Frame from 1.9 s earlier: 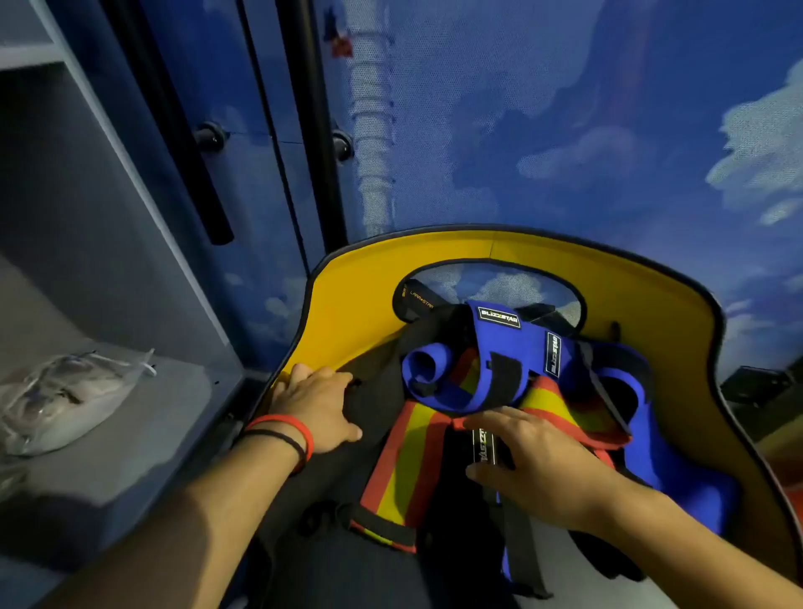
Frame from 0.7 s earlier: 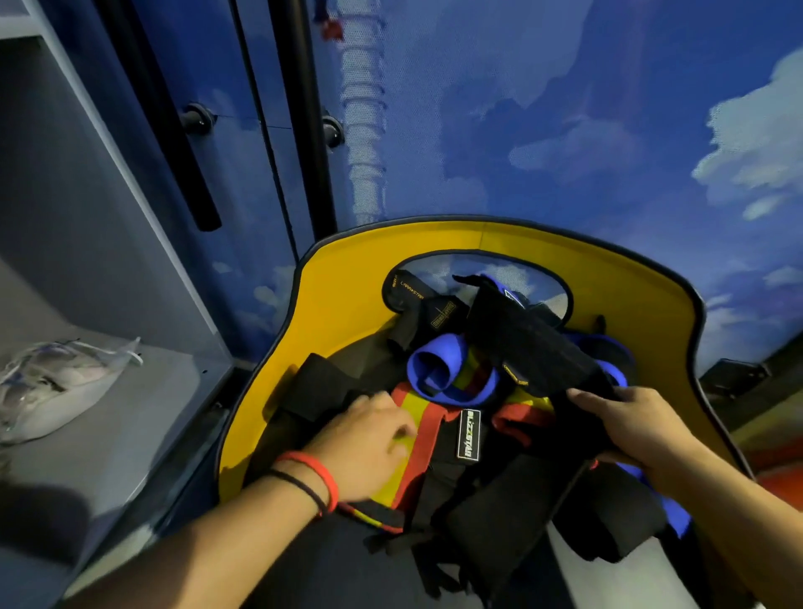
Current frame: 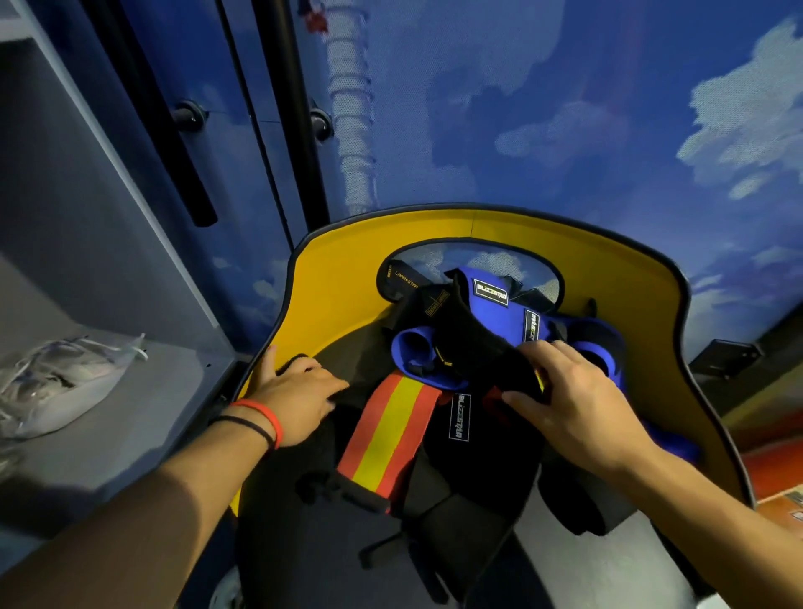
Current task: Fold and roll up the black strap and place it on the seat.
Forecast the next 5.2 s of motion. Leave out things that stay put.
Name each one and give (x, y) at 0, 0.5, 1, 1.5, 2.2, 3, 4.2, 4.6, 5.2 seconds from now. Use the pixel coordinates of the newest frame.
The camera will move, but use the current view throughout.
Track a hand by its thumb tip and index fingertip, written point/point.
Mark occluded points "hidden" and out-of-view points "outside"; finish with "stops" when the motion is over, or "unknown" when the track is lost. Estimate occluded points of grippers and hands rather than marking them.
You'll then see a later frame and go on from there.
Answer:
black Blizzstar strap marked R: (445, 471) (491, 380) (533, 297) (514, 327) (499, 393) (439, 341) (384, 418) (314, 385) (292, 392)
blue Blizzstar strap: (458, 333) (459, 299) (457, 315) (455, 327) (455, 327) (455, 327) (455, 327) (455, 327) (376, 331)
blue Blizzstar strap: (596, 352) (596, 352) (596, 352) (596, 352) (596, 352) (596, 352) (560, 337) (595, 369) (595, 369)
red and yellow striped strap: (389, 431) (442, 447) (383, 465) stops
red and yellow striped strap: (504, 378) (504, 378) (504, 378) (504, 378) (504, 378) (504, 378) (504, 378) (565, 382) (540, 365)
black strap with gold logo: (489, 345) (519, 322) hidden hidden hidden hidden hidden hidden hidden
left hand: (335, 398)/(350, 378) (437, 314)/(448, 287) (447, 361)/(448, 300) (515, 374)/(499, 320) (447, 374)/(473, 276) (424, 294)/(430, 264) (377, 326)/(390, 300) (294, 284)/(305, 273) (274, 302)/(297, 277)
right hand: (502, 396)/(512, 357) (414, 376)/(449, 345) (611, 274)/(582, 264) (539, 321)/(517, 320) (527, 331)/(506, 316) (486, 330)/(471, 400) (547, 381)/(577, 362) (497, 386)/(523, 360) (355, 384)/(354, 380)

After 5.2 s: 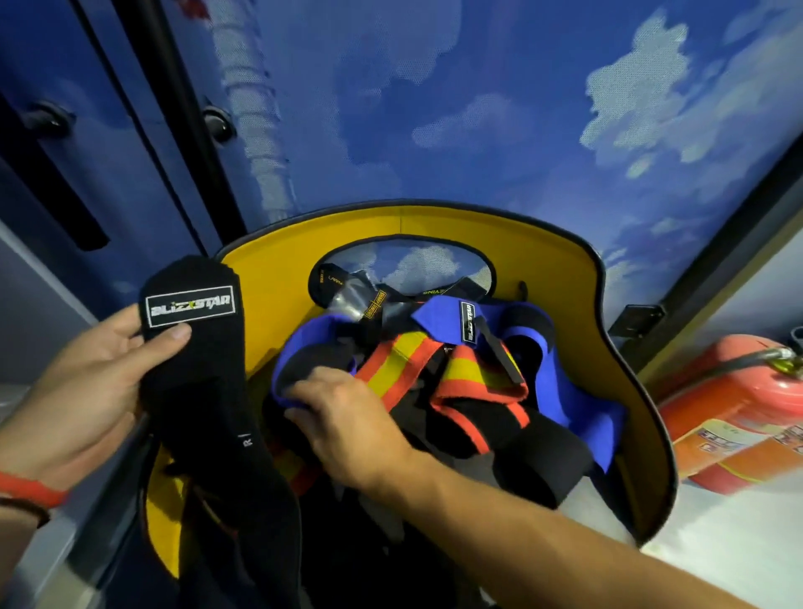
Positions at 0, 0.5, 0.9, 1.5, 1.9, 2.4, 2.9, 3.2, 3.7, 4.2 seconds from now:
black Blizzstar strap marked R: (220, 433) (217, 444) (223, 444) (215, 447) (218, 446) (211, 443) (215, 465) (225, 468) (225, 472) (226, 478)
blue Blizzstar strap: (307, 352) (286, 336) stops
blue Blizzstar strap: (533, 358) (533, 358) (533, 358) (533, 358) (533, 358) (475, 357) (510, 361) (528, 364) stops
red and yellow striped strap: (389, 370) (346, 397) (352, 408) (345, 409) (344, 362) (291, 362) (368, 369) (359, 377) stops
black strap with blue stripes: hidden hidden hidden hidden (413, 490) (413, 490) (413, 490) (413, 490) (384, 509) (390, 485)
left hand: (186, 335)/(209, 302) (190, 348)/(208, 314) (201, 355)/(219, 323) (199, 364)/(216, 324) (206, 353)/(214, 320) (189, 360)/(210, 327) (196, 357)/(210, 333) (199, 364)/(221, 326) (206, 363)/(224, 337) (207, 364)/(226, 337)
right hand: (295, 408)/(293, 403) (374, 355)/(362, 326) (417, 366)/(417, 337) (402, 368)/(413, 311) (357, 334)/(355, 305) (331, 355)/(308, 307) (443, 322)/(434, 289) (410, 371)/(407, 353) (419, 507)/(341, 453) (446, 521)/(371, 464)

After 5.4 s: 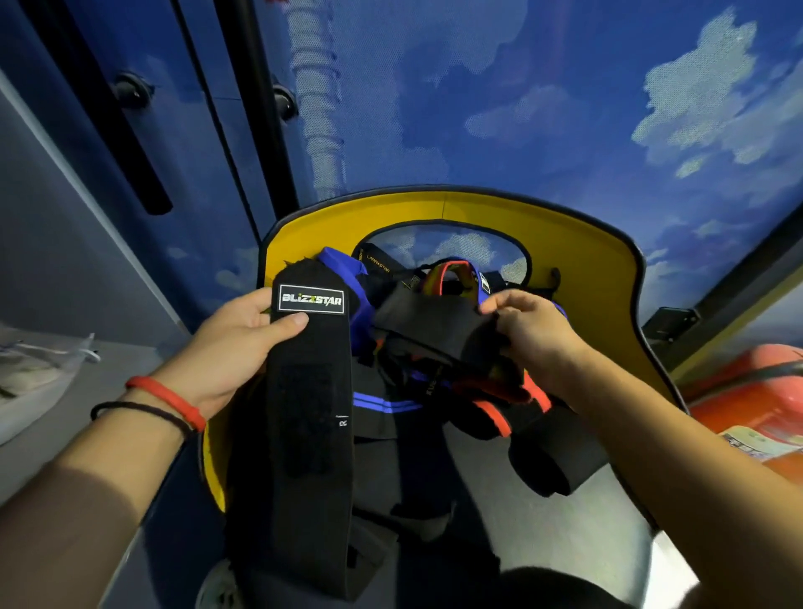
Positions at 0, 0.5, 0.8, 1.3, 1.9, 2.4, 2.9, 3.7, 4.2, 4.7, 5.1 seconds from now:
black Blizzstar strap marked R: (310, 427) (308, 429) (310, 433) (308, 434) (307, 425) (303, 414) (307, 415) (313, 419) (330, 423) (324, 417) (327, 415)
red and yellow striped strap: (452, 276) (452, 276) (452, 276) (452, 276) (452, 276) (452, 276) (452, 276) (452, 276) (436, 321) (433, 272) (465, 354)
red and yellow striped strap: (508, 396) (508, 396) (508, 396) (508, 396) (508, 396) (534, 376) (516, 385) (482, 431) stops
black strap with blue stripes: (401, 377) (391, 400) (399, 404) (413, 355) (407, 406) (403, 400) stops
black strap with gold logo: hidden hidden hidden hidden hidden hidden hidden (550, 426) (538, 426) (509, 370) (560, 438)
left hand: (304, 321)/(314, 299) (301, 327)/(315, 309) (307, 327)/(318, 307) (304, 330)/(317, 308) (305, 330)/(318, 309) (296, 325)/(309, 300) (308, 321)/(315, 300) (311, 321)/(322, 301) (329, 322)/(341, 301) stops
right hand: (503, 327)/(481, 315) (508, 451)/(532, 439) (379, 443)/(429, 426) (412, 343)/(393, 322) (373, 401)/(401, 383) (461, 353)/(468, 332) (491, 289)/(495, 310) (535, 372)/(557, 377) (448, 330)/(445, 329) (494, 273)/(480, 251) (469, 411)/(480, 353)

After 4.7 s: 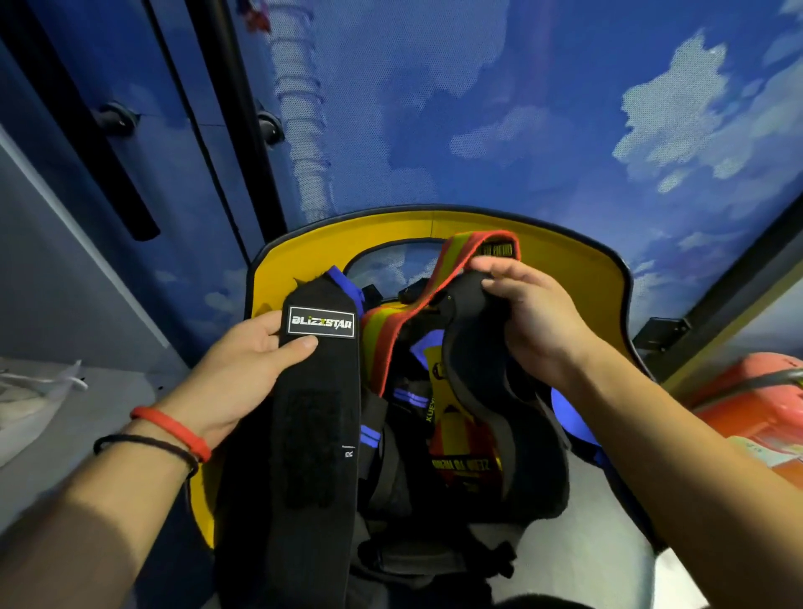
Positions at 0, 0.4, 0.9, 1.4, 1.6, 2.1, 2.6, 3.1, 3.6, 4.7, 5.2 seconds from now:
black Blizzstar strap marked R: (314, 446) (317, 444) (316, 447) (319, 444) (315, 438) (313, 430) (318, 430) (309, 426) (303, 424) (308, 423) (287, 404)
blue Blizzstar strap: (567, 408) (567, 408) (567, 408) (567, 408) (567, 408) (567, 408) (567, 408) (557, 393) (547, 393) (442, 325) (388, 358)
red and yellow striped strap: (420, 295) (456, 375) (411, 328) (447, 318) stops
black strap with gold logo: (502, 389) (555, 456) (538, 448) (504, 405) (495, 393) (444, 415) (427, 439) (475, 500) stops
left hand: (313, 345)/(323, 324) (316, 344)/(325, 320) (314, 344)/(325, 319) (319, 339)/(328, 317) (312, 335)/(323, 313) (323, 337)/(319, 312) (336, 331)/(328, 309) (307, 335)/(316, 314) (296, 336)/(308, 313) (299, 331)/(310, 309) (277, 315)/(288, 292)
right hand: (483, 292)/(468, 271) (463, 432)/(473, 371) (441, 354)/(461, 366) (479, 302)/(459, 303) (469, 289)/(460, 288) (434, 439)/(437, 367) (417, 462)/(407, 400) (484, 396)/(485, 374) (438, 391)/(463, 362) (446, 229)/(446, 226) (389, 378)/(388, 321)

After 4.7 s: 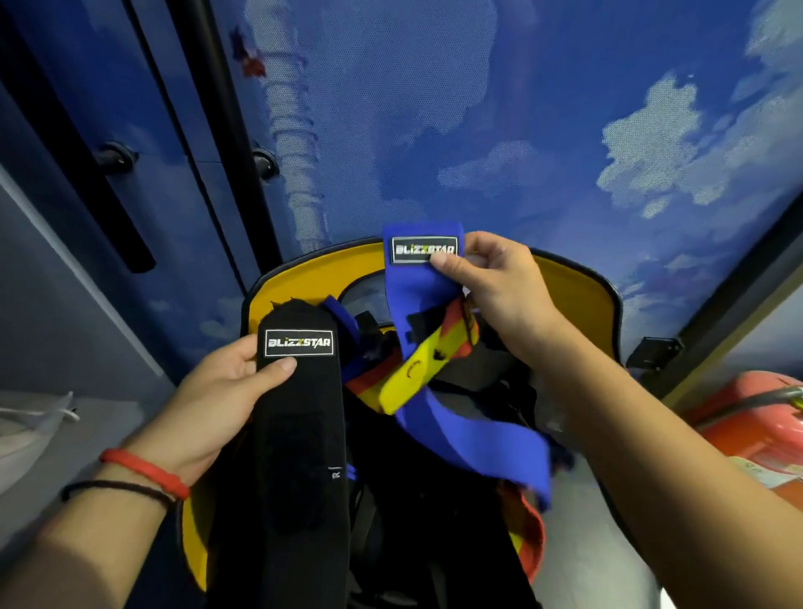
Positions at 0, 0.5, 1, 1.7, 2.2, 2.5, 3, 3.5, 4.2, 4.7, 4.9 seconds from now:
black Blizzstar strap marked R: (302, 458) (281, 440) (320, 451) (323, 439) (323, 439) (325, 439) (326, 439) (331, 444) (334, 442) (330, 456) (334, 452)
blue Blizzstar strap: (433, 364) (386, 391) (436, 456) stops
red and yellow striped strap: (408, 367) (408, 367) (478, 373) (401, 379) (401, 401) stops
black strap with blue stripes: hidden (533, 385) (533, 385) (533, 385) (505, 361) (512, 378) (495, 374) (558, 477) (537, 448) (573, 481) (570, 482)
black Blizzstar strap: hidden hidden hidden hidden (460, 389) (489, 465) (518, 488) stops
left hand: (293, 365)/(304, 342) (272, 350)/(283, 325) (336, 362)/(331, 337) (332, 367)/(342, 346) (334, 368)/(332, 334) (342, 369)/(339, 336) (340, 368)/(345, 338) (345, 362)/(357, 345) (363, 361)/(356, 342) (345, 362)/(356, 342) (350, 361)/(360, 340)
right hand: (437, 261)/(437, 258) (384, 407)/(382, 350) (434, 405)/(440, 398) (393, 387)/(388, 387) (462, 403)/(482, 371) (414, 422)/(462, 419) (502, 397)/(516, 385) (561, 478)/(555, 465) (506, 335)/(503, 337) (514, 406)/(531, 417) (507, 391)/(501, 387)

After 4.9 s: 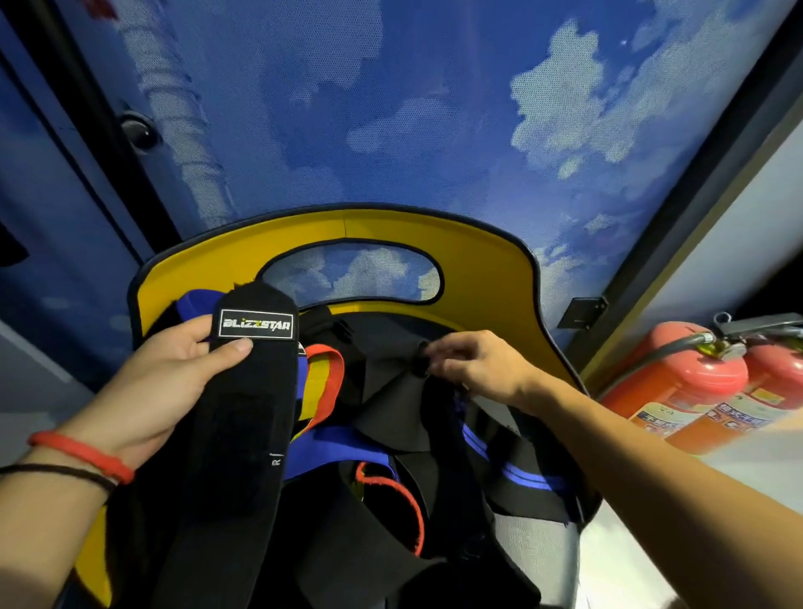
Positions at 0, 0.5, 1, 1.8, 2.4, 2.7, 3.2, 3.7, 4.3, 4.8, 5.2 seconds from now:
black Blizzstar strap marked R: (236, 446) (244, 445) (242, 451) (242, 448) (230, 447) (232, 447) (223, 437) (218, 440) (232, 445) (239, 448) (266, 460)
black strap with blue stripes: (489, 446) (482, 433) (402, 344) (384, 346) (400, 341) (416, 331) (448, 331) (470, 339) stops
black Blizzstar strap: (439, 465) (439, 465) (439, 465) (439, 465) (439, 465) (439, 465) (439, 465) (417, 433) (461, 423) (458, 423) (469, 436)
left hand: (249, 347)/(263, 323) (274, 338)/(275, 321) (257, 348)/(268, 327) (261, 347)/(273, 326) (241, 343)/(255, 319) (245, 343)/(258, 319) (225, 337)/(238, 312) (220, 345)/(234, 320) (240, 341)/(251, 317) (253, 338)/(268, 323) (297, 350)/(312, 333)
right hand: (430, 363)/(424, 359) (413, 377)/(396, 357) (446, 356)/(427, 321) (399, 408)/(413, 386) (415, 343)/(425, 349) (427, 317)/(415, 326) (475, 342)/(479, 315) (363, 396)/(377, 380) (439, 380)/(465, 386) (458, 389)/(479, 403) (514, 526)/(512, 499)

